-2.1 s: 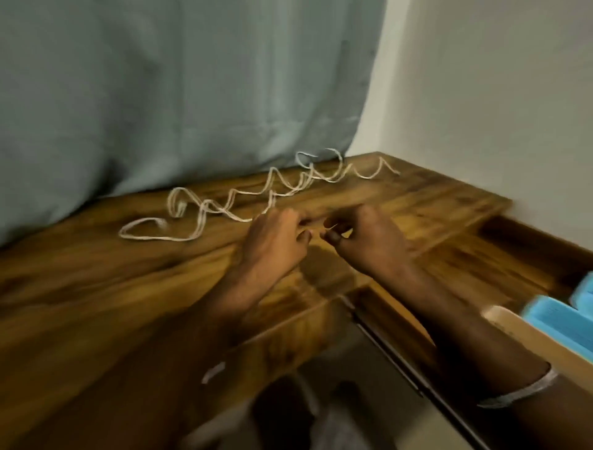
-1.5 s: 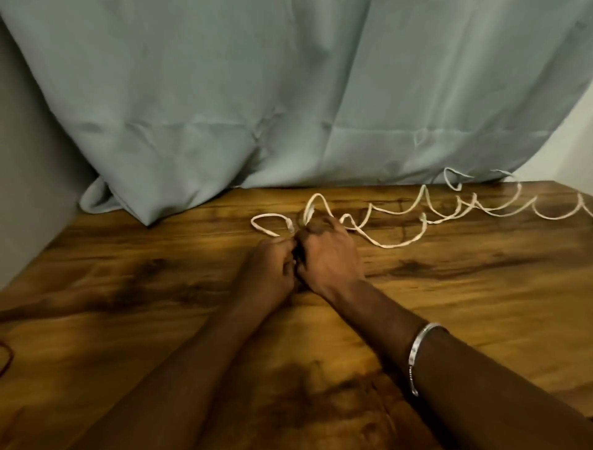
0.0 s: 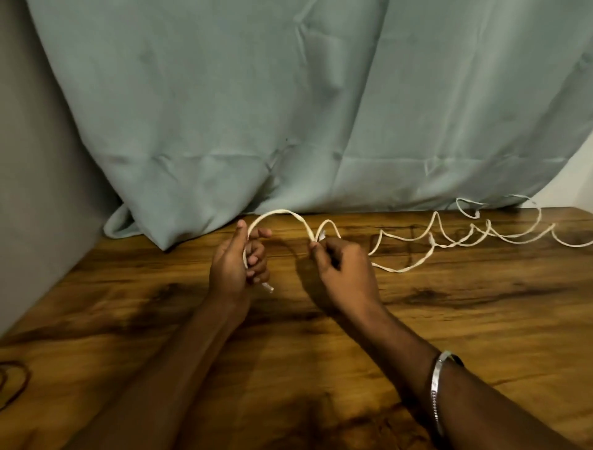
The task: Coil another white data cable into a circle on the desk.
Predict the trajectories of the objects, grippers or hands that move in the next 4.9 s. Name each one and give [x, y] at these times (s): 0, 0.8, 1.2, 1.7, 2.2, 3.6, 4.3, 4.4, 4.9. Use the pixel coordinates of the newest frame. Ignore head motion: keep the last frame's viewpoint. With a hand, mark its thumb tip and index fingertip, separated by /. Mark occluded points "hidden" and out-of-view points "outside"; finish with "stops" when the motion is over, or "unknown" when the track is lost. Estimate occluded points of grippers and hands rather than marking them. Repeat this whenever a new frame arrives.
white data cable: [408, 268] [389, 270] [396, 263] [427, 287] [413, 273] [394, 260] [390, 268] [372, 264] [343, 254]
left hand: [244, 221]/[270, 236] [256, 240]/[273, 242] [286, 269]/[303, 268] [296, 261]/[303, 279] [288, 244]/[300, 256] [289, 263]/[300, 279] [255, 227]/[288, 235] [247, 227]/[277, 228] [266, 238]/[280, 247]
right hand: [311, 240]/[309, 256] [283, 282]/[286, 291] [291, 273]/[281, 275] [306, 255]/[298, 256] [315, 244]/[307, 242] [294, 265]/[293, 264] [295, 271]/[284, 265] [288, 283]/[278, 274] [282, 295]/[273, 291]

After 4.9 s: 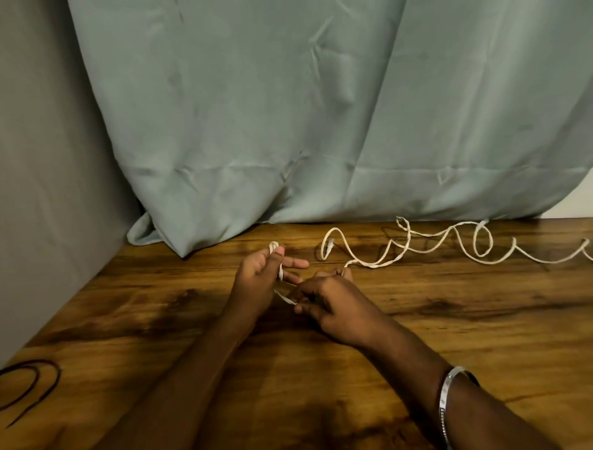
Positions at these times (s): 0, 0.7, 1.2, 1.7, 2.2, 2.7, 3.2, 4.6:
white data cable: [357, 264] [313, 285] [317, 270] [310, 268] [304, 274] [303, 255] [283, 256] [308, 281]
left hand: [281, 246]/[294, 256] [302, 252]/[302, 283] [297, 249]/[298, 277] [302, 249]/[305, 277] [304, 260]/[305, 288] [285, 241]/[304, 268] [261, 231]/[286, 234] [297, 253]/[293, 281]
right hand: [296, 303]/[288, 298] [311, 263]/[304, 265] [302, 270]/[290, 278] [314, 255]/[311, 275] [313, 257]/[301, 279] [310, 248]/[298, 267] [294, 292]/[282, 297] [309, 265]/[294, 270]

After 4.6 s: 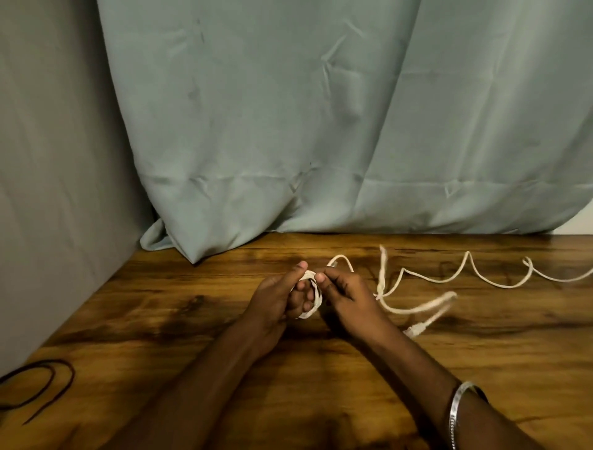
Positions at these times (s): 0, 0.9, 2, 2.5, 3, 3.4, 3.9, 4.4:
white data cable: [316, 291] [311, 271] [276, 262] [299, 268] [319, 295] [311, 278] [323, 303] [333, 320]
left hand: [306, 263]/[302, 291] [292, 251]/[295, 274] [250, 234]/[261, 254] [291, 249]/[300, 278] [298, 250]/[306, 289] [301, 254]/[290, 279] [316, 274]/[321, 291] [327, 279]/[331, 311]
right hand: [317, 276]/[303, 280] [317, 272]/[304, 259] [301, 290]/[290, 286] [299, 292]/[292, 284] [317, 270]/[318, 268] [302, 287]/[299, 272] [328, 279]/[315, 279] [330, 314]/[326, 310]

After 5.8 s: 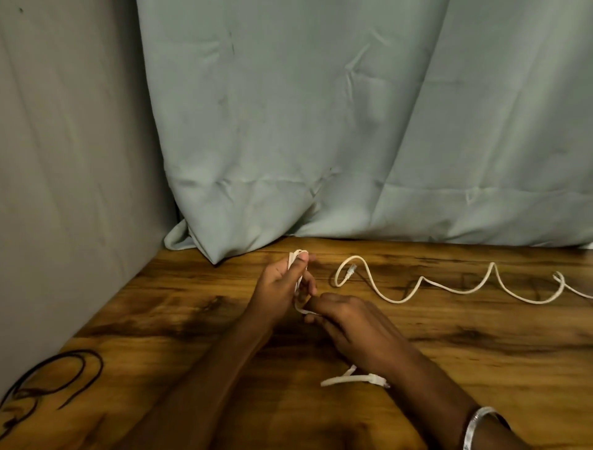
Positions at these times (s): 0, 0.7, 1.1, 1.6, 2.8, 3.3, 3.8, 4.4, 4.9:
white data cable: [298, 281] [319, 318] [309, 289] [315, 290] [290, 283] [307, 295] [332, 308] [318, 305] [323, 298]
left hand: [304, 253]/[318, 258] [331, 282]/[310, 311] [314, 268]/[300, 298] [313, 260]/[301, 287] [295, 252]/[283, 282] [314, 270]/[312, 300] [335, 271]/[329, 300] [341, 280]/[321, 284] [325, 274]/[334, 272]
right hand: [311, 316]/[293, 309] [322, 297]/[331, 301] [375, 260]/[366, 262] [327, 287]/[316, 253] [313, 333]/[292, 320] [308, 320]/[296, 304] [336, 278]/[323, 281] [324, 302]/[314, 305] [337, 314]/[332, 301]

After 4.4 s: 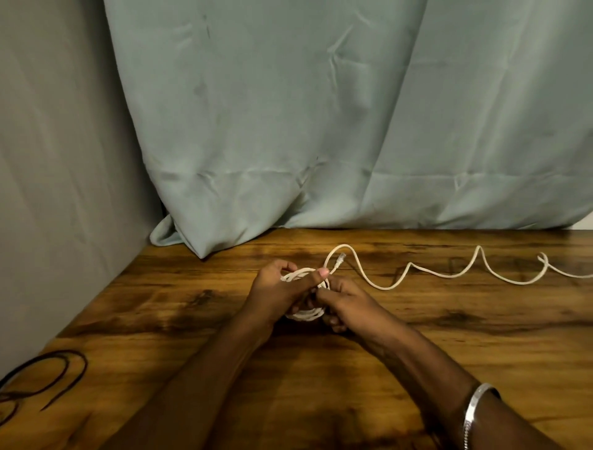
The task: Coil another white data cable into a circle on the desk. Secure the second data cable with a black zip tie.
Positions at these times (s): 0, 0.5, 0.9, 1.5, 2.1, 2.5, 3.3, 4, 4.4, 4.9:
white data cable: [306, 295] [311, 288] [313, 287] [282, 300] [277, 305] [282, 302] [281, 303] [283, 303] [287, 300] [299, 287]
black zip tie: [68, 352] [68, 352] [68, 352] [68, 352] [40, 347] [132, 303] [166, 288] [261, 388] [237, 376] [273, 313]
left hand: [328, 268]/[309, 274] [312, 263]/[322, 261] [314, 264]/[314, 261] [262, 280]/[258, 268] [75, 371]/[91, 332] [109, 321]/[101, 292] [157, 310]/[163, 294] [253, 363]/[264, 341] [245, 326]/[256, 304] [272, 310]/[277, 310]
right hand: [312, 291]/[301, 295] [326, 303]/[320, 291] [326, 259]/[324, 283] [297, 275]/[279, 297] [294, 270]/[283, 298] [297, 269]/[289, 300] [295, 273]/[288, 301] [295, 274]/[285, 301] [297, 273]/[295, 302] [313, 263]/[309, 289]

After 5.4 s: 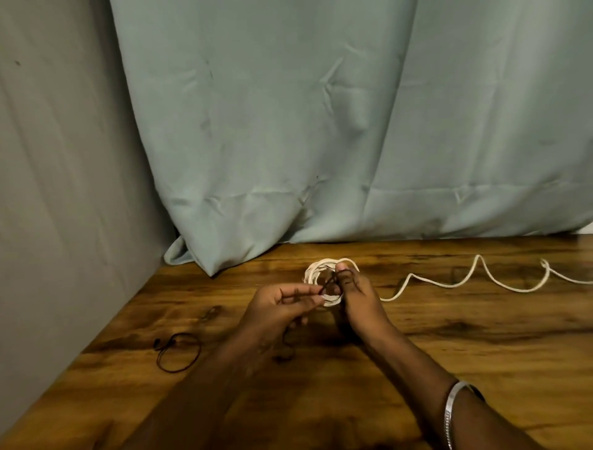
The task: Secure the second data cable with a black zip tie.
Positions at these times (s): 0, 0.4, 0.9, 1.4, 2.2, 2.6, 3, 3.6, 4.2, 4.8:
white data cable: [325, 282] [325, 285] [321, 288] [304, 281] [294, 277] [293, 286] [318, 294] [333, 289] [342, 285] [325, 302]
black zip tie: [322, 289] [310, 294] [307, 301] [305, 289] [302, 265] [297, 266] [315, 291] [334, 298] [321, 275] [302, 317]
left hand: [321, 302]/[322, 290] [307, 302]/[307, 298] [307, 297]/[306, 294] [309, 288]/[309, 283] [298, 278]/[301, 301] [296, 281]/[307, 291] [309, 293]/[320, 295] [322, 297]/[335, 303] [292, 267]/[308, 268] [295, 271]/[312, 281]
right hand: [337, 259]/[324, 275] [338, 260]/[323, 272] [331, 263]/[319, 277] [315, 280]/[313, 288] [304, 285]/[297, 279] [300, 286]/[289, 264] [326, 269]/[315, 265] [340, 266]/[336, 260] [349, 263]/[349, 254] [323, 276]/[319, 266]

